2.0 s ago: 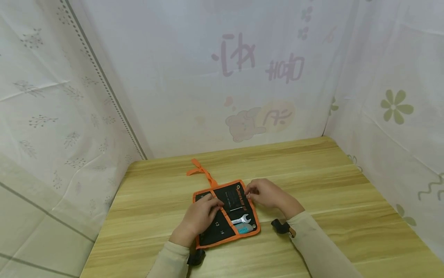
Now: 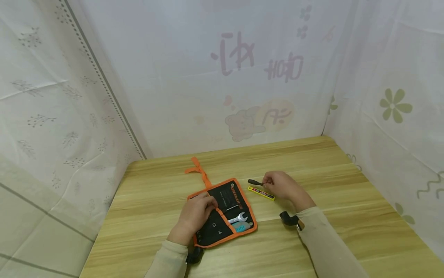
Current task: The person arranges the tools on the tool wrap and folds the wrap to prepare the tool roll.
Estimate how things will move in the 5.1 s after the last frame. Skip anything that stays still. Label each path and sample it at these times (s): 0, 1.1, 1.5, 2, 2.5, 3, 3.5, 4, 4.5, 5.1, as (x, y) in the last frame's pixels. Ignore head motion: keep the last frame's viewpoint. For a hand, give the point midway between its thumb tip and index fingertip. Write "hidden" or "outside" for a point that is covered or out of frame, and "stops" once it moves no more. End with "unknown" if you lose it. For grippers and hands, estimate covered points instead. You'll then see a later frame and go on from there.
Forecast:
black tool wrap with orange trim: (223, 213) (231, 216) (231, 217) (228, 220) (229, 220) stops
small black screwdriver: (258, 183) (236, 204) (235, 206) (231, 211) (233, 212) (233, 211) (234, 212) (234, 213) (235, 213) (239, 210)
left hand: (210, 209) (220, 211) (220, 211) (220, 211) (215, 217) (218, 217) (221, 218) (221, 217) (221, 217) (218, 215)
right hand: (259, 187) (237, 203) (236, 206) (230, 210) (234, 213) (232, 211) (233, 212) (233, 214) (234, 216) (244, 211)

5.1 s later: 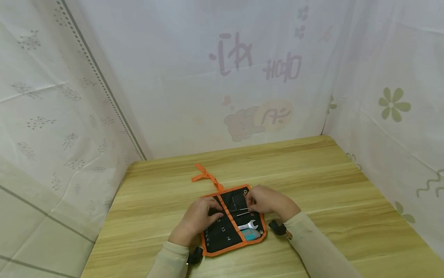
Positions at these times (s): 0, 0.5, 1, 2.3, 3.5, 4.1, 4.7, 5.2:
yellow utility knife: (263, 193) (263, 193) (263, 193) (263, 193) hidden (260, 192) (259, 189) (247, 188)
right hand: (244, 211) (238, 212) (236, 213) (225, 216) (243, 195) (260, 194) (264, 193) (249, 192)

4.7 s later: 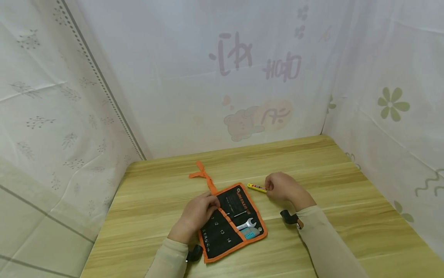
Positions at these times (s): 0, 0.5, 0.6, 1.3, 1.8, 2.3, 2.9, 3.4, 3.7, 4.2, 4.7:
yellow utility knife: (259, 188) (247, 187) (243, 191) (236, 201) (237, 203) (236, 204) (235, 207) (235, 207) (234, 207) (234, 208) (231, 209)
right hand: (263, 192) (249, 192) (244, 194) (238, 202) (235, 204) (231, 207) (228, 210) (232, 209) (237, 207) (235, 208) (230, 211)

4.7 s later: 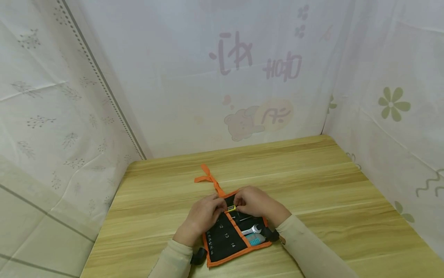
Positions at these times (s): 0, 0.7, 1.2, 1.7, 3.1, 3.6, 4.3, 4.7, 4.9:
black tool wrap with orange trim: (234, 227) (235, 227) (235, 228) (235, 228) (236, 226) (235, 218) (233, 210) stops
yellow utility knife: (232, 208) (232, 208) (230, 209) (231, 209) (228, 195) stops

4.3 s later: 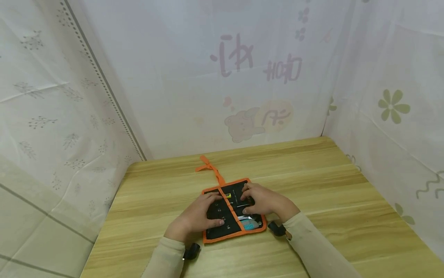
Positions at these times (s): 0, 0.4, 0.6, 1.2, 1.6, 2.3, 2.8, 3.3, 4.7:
left hand: (218, 210) (217, 209) (217, 209) (217, 210) (215, 215) (209, 228) (207, 233) (204, 226) (207, 229)
right hand: (236, 208) (236, 208) (236, 208) (237, 209) (240, 211) (246, 224) (249, 227) (247, 218) (247, 225)

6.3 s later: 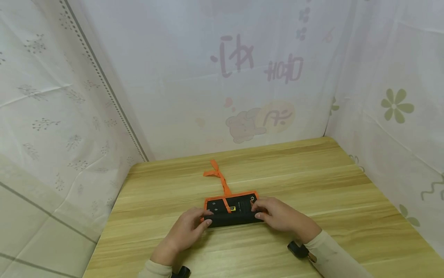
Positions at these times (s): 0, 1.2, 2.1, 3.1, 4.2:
black tool wrap with orange trim: (233, 211) (233, 211) (233, 213) (237, 219) (235, 217)

